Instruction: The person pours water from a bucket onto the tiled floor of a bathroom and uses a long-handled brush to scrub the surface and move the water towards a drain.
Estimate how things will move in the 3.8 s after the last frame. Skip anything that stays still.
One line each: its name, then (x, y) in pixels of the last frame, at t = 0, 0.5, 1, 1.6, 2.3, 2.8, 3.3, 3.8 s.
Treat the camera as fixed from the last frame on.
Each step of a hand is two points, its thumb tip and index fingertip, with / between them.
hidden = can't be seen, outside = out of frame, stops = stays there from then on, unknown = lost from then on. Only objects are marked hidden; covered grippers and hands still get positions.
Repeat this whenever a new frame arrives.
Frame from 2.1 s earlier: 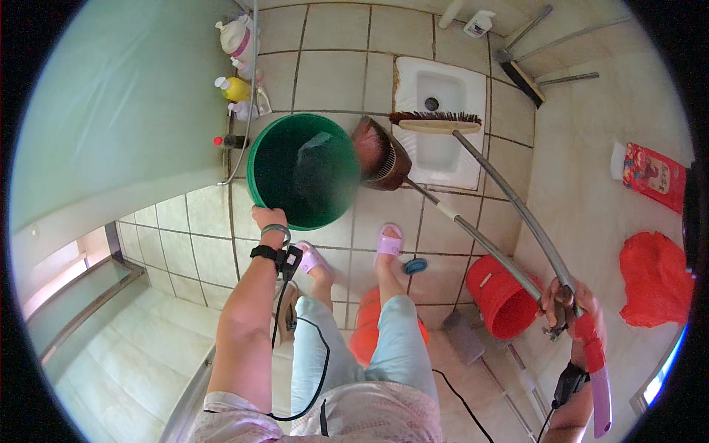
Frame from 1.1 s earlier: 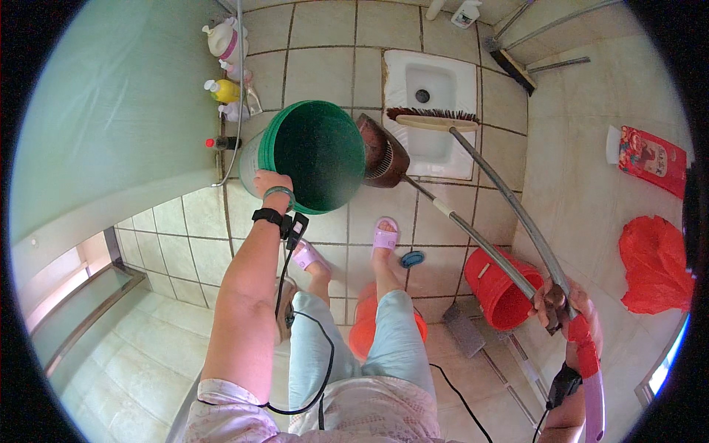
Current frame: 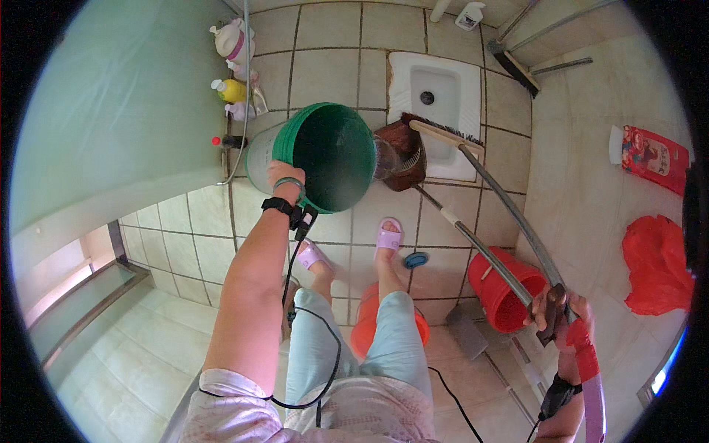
green plastic bucket: (316, 157) (293, 163) (284, 199) (271, 189) (281, 182) (292, 177) (283, 151) (265, 192)
long-handled brush with pink and red grip: (530, 233) (521, 229) (501, 215) (490, 201) (502, 213) (504, 232) (508, 241) (501, 234)
brown long-handled dustpan: (401, 157) (383, 154) (361, 160) (349, 159) (359, 152) (371, 148) (374, 141) (381, 141)
left hand: (293, 169)/(278, 164) (257, 193)/(253, 193) (288, 245)/(291, 246) (243, 187)/(253, 193) (261, 188)/(270, 195) (271, 201)/(274, 207) (251, 181)/(252, 183) (230, 217)/(234, 217)
right hand: (579, 293)/(545, 290) (576, 290)/(540, 294) (577, 278)/(546, 289) (577, 265)/(542, 274) (578, 275)/(545, 284) (569, 286)/(539, 293) (568, 296)/(535, 303) (570, 300)/(535, 311)

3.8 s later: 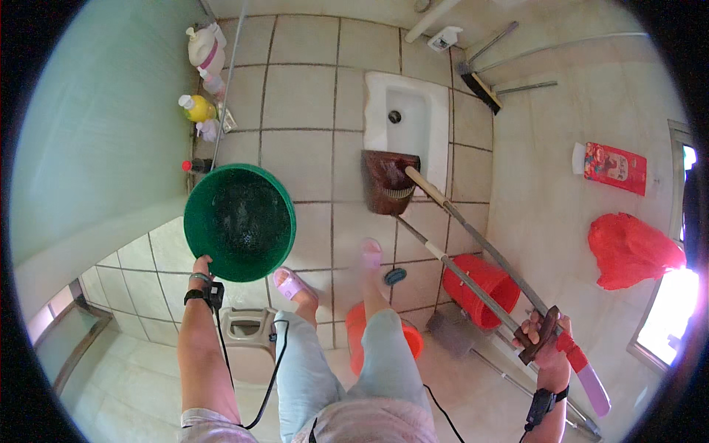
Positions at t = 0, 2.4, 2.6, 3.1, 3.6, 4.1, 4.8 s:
long-handled brush with pink and red grip: (505, 266) (550, 315) (548, 322) (526, 322) (533, 317) (532, 313) (512, 304)
brown long-handled dustpan: (391, 183) (537, 276) (534, 274) (525, 266) (534, 273) (570, 298) (465, 388)
left hand: (208, 255)/(210, 253) (496, 329)/(495, 337) (498, 327)/(500, 322) (527, 246)/(522, 243) (553, 222)/(551, 218) (573, 296)/(577, 289) outside
right hand: (561, 309)/(537, 321) (547, 332)/(542, 333) (546, 332)/(541, 336) (527, 334)/(522, 337) (534, 329)/(529, 331) (534, 319)/(528, 323) (519, 313)/(513, 320)

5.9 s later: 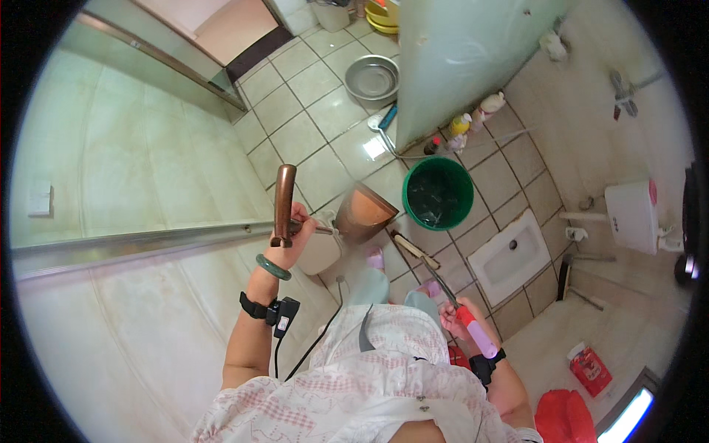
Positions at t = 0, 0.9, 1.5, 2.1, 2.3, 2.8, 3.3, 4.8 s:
long-handled brush with pink and red grip: (443, 287) (352, 128) (318, 80) (289, 46) (294, 39) (314, 27) (309, 59) (357, 148)
brown long-handled dustpan: (362, 215) (276, 132) (256, 106) (238, 83) (234, 81) (241, 78) (239, 70) (241, 97)
left hand: (313, 220)/(305, 217) (210, 158)/(209, 152) (188, 122)/(187, 121) (187, 99)/(186, 96) (184, 100)/(183, 97) (186, 89)/(184, 89) (183, 89)/(181, 87) (183, 101)/(180, 100)
right hand: (460, 297)/(453, 304) (370, 134)/(368, 141) (329, 88)/(333, 94) (297, 53)/(298, 55) (299, 48)/(301, 47) (315, 32)/(315, 33) (326, 57)/(325, 61) (379, 175)/(382, 172)

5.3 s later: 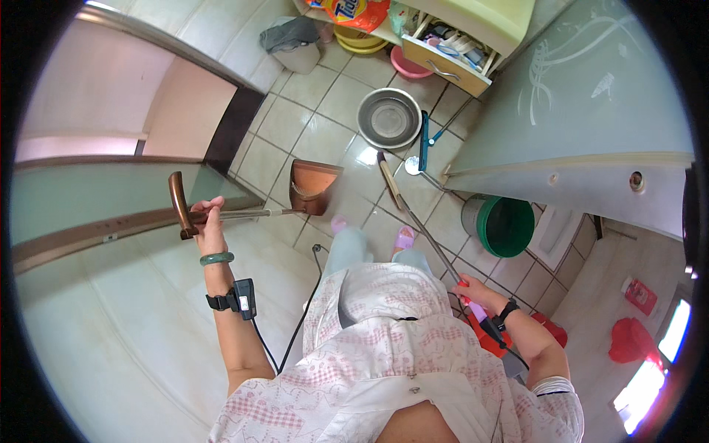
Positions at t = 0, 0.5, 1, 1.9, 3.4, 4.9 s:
long-handled brush with pink and red grip: (438, 249) (392, 268) (372, 287) (429, 320) (432, 332) (522, 340)
brown long-handled dustpan: (312, 187) (324, 164) (315, 160) (316, 161) (329, 162) (329, 162)
left hand: (214, 204)/(208, 201) (230, 186)/(223, 183) (232, 168)/(229, 165) (268, 177)/(267, 179) (385, 175)/(383, 171) (497, 233)/(496, 228)
right hand: (453, 288)/(454, 279) (401, 310)/(401, 308) (374, 317)/(373, 321) (406, 335)/(413, 331) (406, 350)/(412, 347) (509, 344)/(507, 343)

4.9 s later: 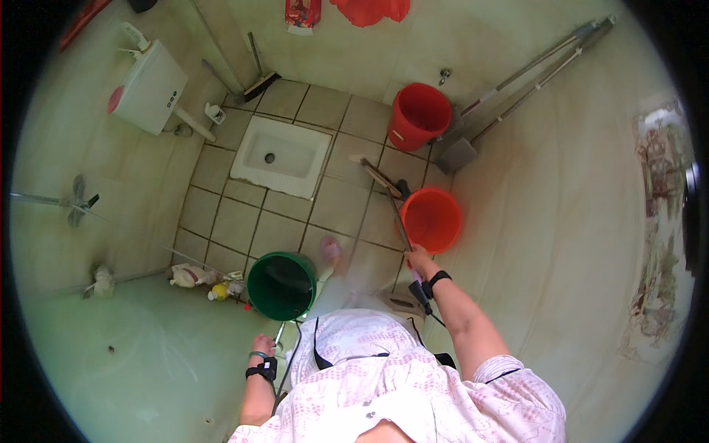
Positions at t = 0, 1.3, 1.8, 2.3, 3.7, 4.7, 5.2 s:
long-handled brush with pink and red grip: (400, 221) (440, 156) (418, 154) (370, 172) (356, 123) (332, 182) (285, 167)
small blue scrub brush: (403, 187) (427, 179) (426, 182) stops
left hand: (267, 334)/(265, 331) (280, 267)/(274, 265) (281, 283)/(275, 283) (290, 306)/(284, 306) (295, 319)/(289, 320) (290, 324)/(285, 324) (299, 350)/(296, 350)
right hand: (405, 250)/(406, 248) (444, 161)/(442, 163) (413, 170)/(412, 168) (384, 196)/(383, 196) (352, 138)/(355, 138) (341, 194)/(346, 196) (299, 177)/(303, 178)

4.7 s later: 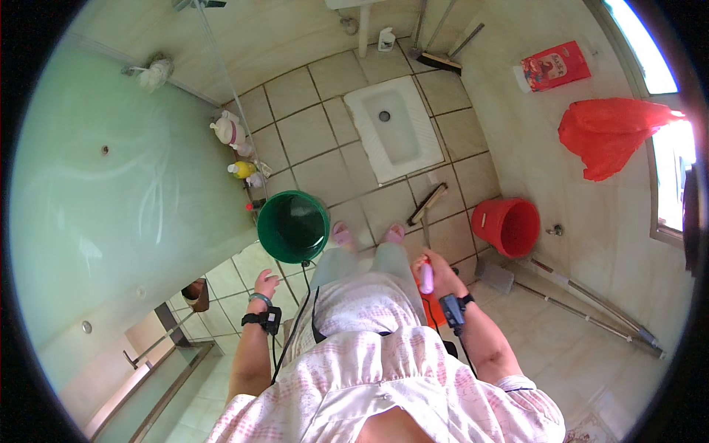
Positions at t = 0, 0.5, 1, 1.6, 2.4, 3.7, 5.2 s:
long-handled brush with pink and red grip: (427, 233) (409, 177) (504, 171) (484, 146) (448, 84) (453, 163) (378, 180)
left hand: (277, 274)/(271, 266) (261, 293)/(258, 288) (305, 270)/(298, 264) (319, 256)/(312, 249) (333, 275)/(324, 272) (318, 261)/(313, 257) (277, 257)/(271, 247)
right hand: (423, 247)/(424, 254) (410, 196)/(413, 203) (494, 191)/(494, 189) (493, 175)/(489, 173) (458, 111)/(455, 109) (469, 189)/(468, 190) (415, 219)/(426, 222)

